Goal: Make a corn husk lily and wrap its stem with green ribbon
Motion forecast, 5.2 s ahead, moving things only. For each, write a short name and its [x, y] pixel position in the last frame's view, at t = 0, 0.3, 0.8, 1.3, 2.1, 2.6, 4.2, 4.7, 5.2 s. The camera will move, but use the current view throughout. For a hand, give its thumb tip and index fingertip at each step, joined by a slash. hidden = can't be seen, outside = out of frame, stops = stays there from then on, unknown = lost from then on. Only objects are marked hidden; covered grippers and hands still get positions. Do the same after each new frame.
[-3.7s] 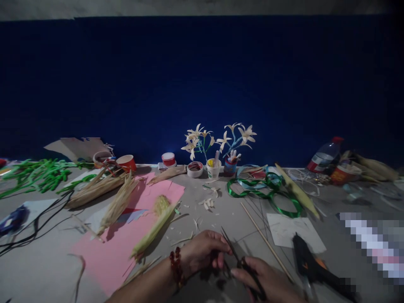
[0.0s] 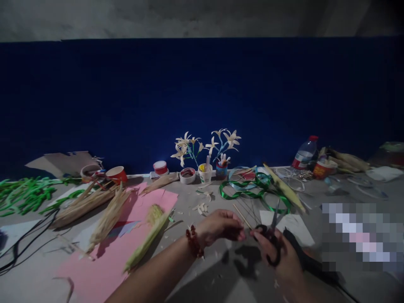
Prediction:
black-handled scissors: [271, 231] [263, 219] [267, 221] [269, 221] [265, 222] [279, 238] hidden [242, 260] [241, 264]
thin wire piece: [247, 230] [244, 231] [245, 234] [243, 231] [243, 230] [241, 227] [231, 249] [231, 252] hidden
left hand: [245, 225]/[245, 228] [244, 236]/[240, 239] [243, 236]/[240, 240] [239, 233]/[239, 236] [241, 231]/[240, 236] [238, 229]/[239, 237] [235, 238]/[236, 243] [235, 245]/[237, 247] unknown
right hand: [256, 232]/[257, 235] [247, 222]/[250, 222] [246, 223]/[251, 221] [246, 226]/[255, 219] [245, 225]/[254, 217] [258, 236]/[265, 228] unknown

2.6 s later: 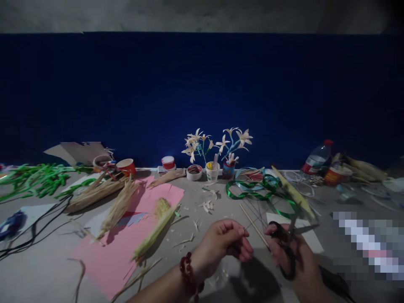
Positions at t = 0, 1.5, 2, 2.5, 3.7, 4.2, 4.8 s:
black-handled scissors: [287, 240] hidden [247, 259] [246, 262] [258, 213] [245, 244] [270, 215]
thin wire piece: [249, 226] [236, 247] [235, 250] hidden hidden hidden hidden
thin wire piece: hidden hidden hidden hidden hidden [243, 245] [248, 230]
left hand: [247, 228]/[246, 236] [241, 237]/[241, 242] [239, 244]/[241, 245] unknown

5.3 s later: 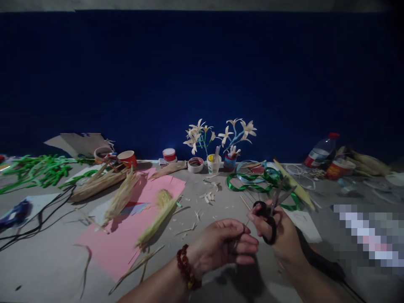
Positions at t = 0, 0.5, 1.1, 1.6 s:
black-handled scissors: [270, 212] [268, 208] [264, 226] [244, 235]
thin wire piece: [246, 226] [245, 221] [234, 210] [239, 213]
left hand: [242, 228]/[243, 231] [241, 225]/[242, 228] [232, 214]/[230, 221] [236, 218]/[233, 224]
right hand: [248, 215]/[257, 212] [247, 213]/[256, 209] [250, 232]/[258, 232] [235, 242]/[247, 249]

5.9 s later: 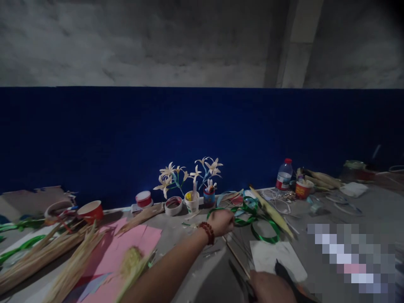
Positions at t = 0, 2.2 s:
left hand: [239, 219]/[239, 214] outside

